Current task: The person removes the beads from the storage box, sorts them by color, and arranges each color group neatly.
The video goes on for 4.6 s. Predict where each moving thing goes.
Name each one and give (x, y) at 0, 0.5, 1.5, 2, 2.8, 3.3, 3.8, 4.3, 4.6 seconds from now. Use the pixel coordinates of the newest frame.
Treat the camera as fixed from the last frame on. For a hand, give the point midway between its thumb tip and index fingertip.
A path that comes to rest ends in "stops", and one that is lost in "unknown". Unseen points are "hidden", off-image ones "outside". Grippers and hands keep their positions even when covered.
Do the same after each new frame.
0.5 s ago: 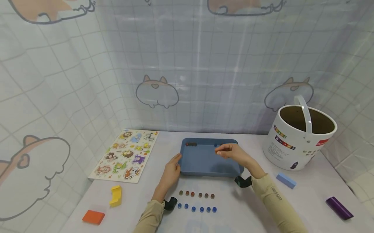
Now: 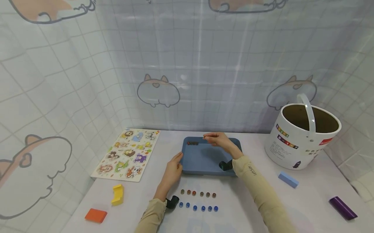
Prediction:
brown glass bead: (197, 143) (197, 143) (200, 144) (211, 146) (221, 185) (223, 188) (221, 195) stops
right hand: (200, 137) (195, 139) (195, 144) (208, 147) (217, 186) (220, 190) (216, 198) (217, 176) (214, 155)

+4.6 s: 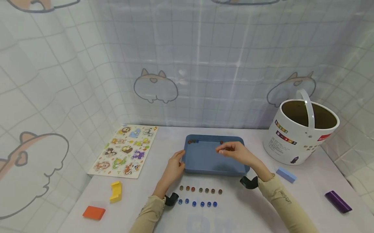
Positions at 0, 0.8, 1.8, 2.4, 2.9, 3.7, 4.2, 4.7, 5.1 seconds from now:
reddish glass bead: (195, 141) hidden (191, 146) (217, 143) (234, 168) (227, 188) (229, 192) stops
right hand: (213, 152) (188, 143) (185, 144) (213, 142) (230, 168) (223, 190) (222, 191) (223, 163) (212, 139)

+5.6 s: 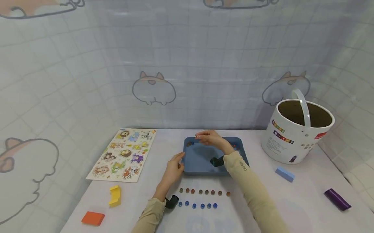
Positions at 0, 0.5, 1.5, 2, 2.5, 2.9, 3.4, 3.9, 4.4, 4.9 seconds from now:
brown glass bead: (190, 143) (190, 145) (190, 149) (191, 146) (215, 145) (229, 162) (235, 184) (235, 192) stops
right hand: (192, 137) (187, 141) (183, 148) (185, 145) (211, 145) (225, 164) (231, 186) (231, 195) (230, 195) (228, 184)

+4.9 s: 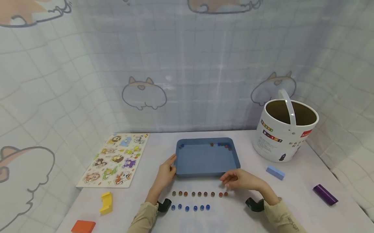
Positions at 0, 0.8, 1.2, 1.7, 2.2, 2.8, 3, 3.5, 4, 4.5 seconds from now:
brown glass bead: (181, 148) (181, 148) (181, 148) (180, 149) (179, 150) (195, 137) (206, 137) (221, 161) (229, 186) (232, 192)
right hand: (219, 185) (190, 142) (183, 143) (176, 147) (173, 150) (191, 136) (202, 137) (217, 161) (226, 188) (228, 197)

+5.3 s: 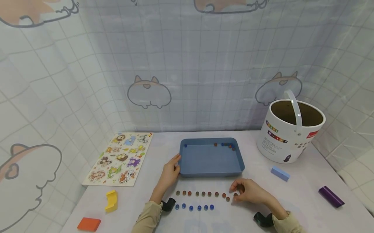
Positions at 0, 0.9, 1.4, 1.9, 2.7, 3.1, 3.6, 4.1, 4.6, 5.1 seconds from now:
blue glass bead: (185, 146) (185, 146) (185, 146) (185, 146) (185, 148) (184, 149) (197, 148) (214, 164) (219, 195) (218, 209)
right hand: (228, 198) (226, 200) (227, 180) (195, 141) (178, 148) (178, 148) (192, 148) (209, 165) (214, 198) (213, 212)

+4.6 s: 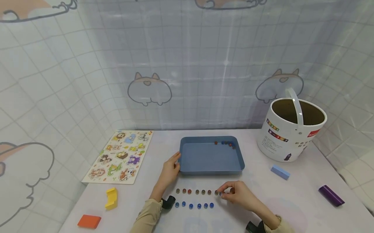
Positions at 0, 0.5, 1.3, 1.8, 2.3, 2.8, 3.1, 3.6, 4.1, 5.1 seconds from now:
blue glass bead: (219, 194) (218, 207) stops
brown glass bead: (216, 143) (216, 143) (216, 143) (216, 143) (215, 143) (216, 143) (221, 137) (236, 154) (242, 186) (244, 195)
right hand: (214, 197) (213, 210) (224, 145) (211, 138) (210, 143) (211, 143) (216, 137) (232, 154) (238, 188) (239, 181)

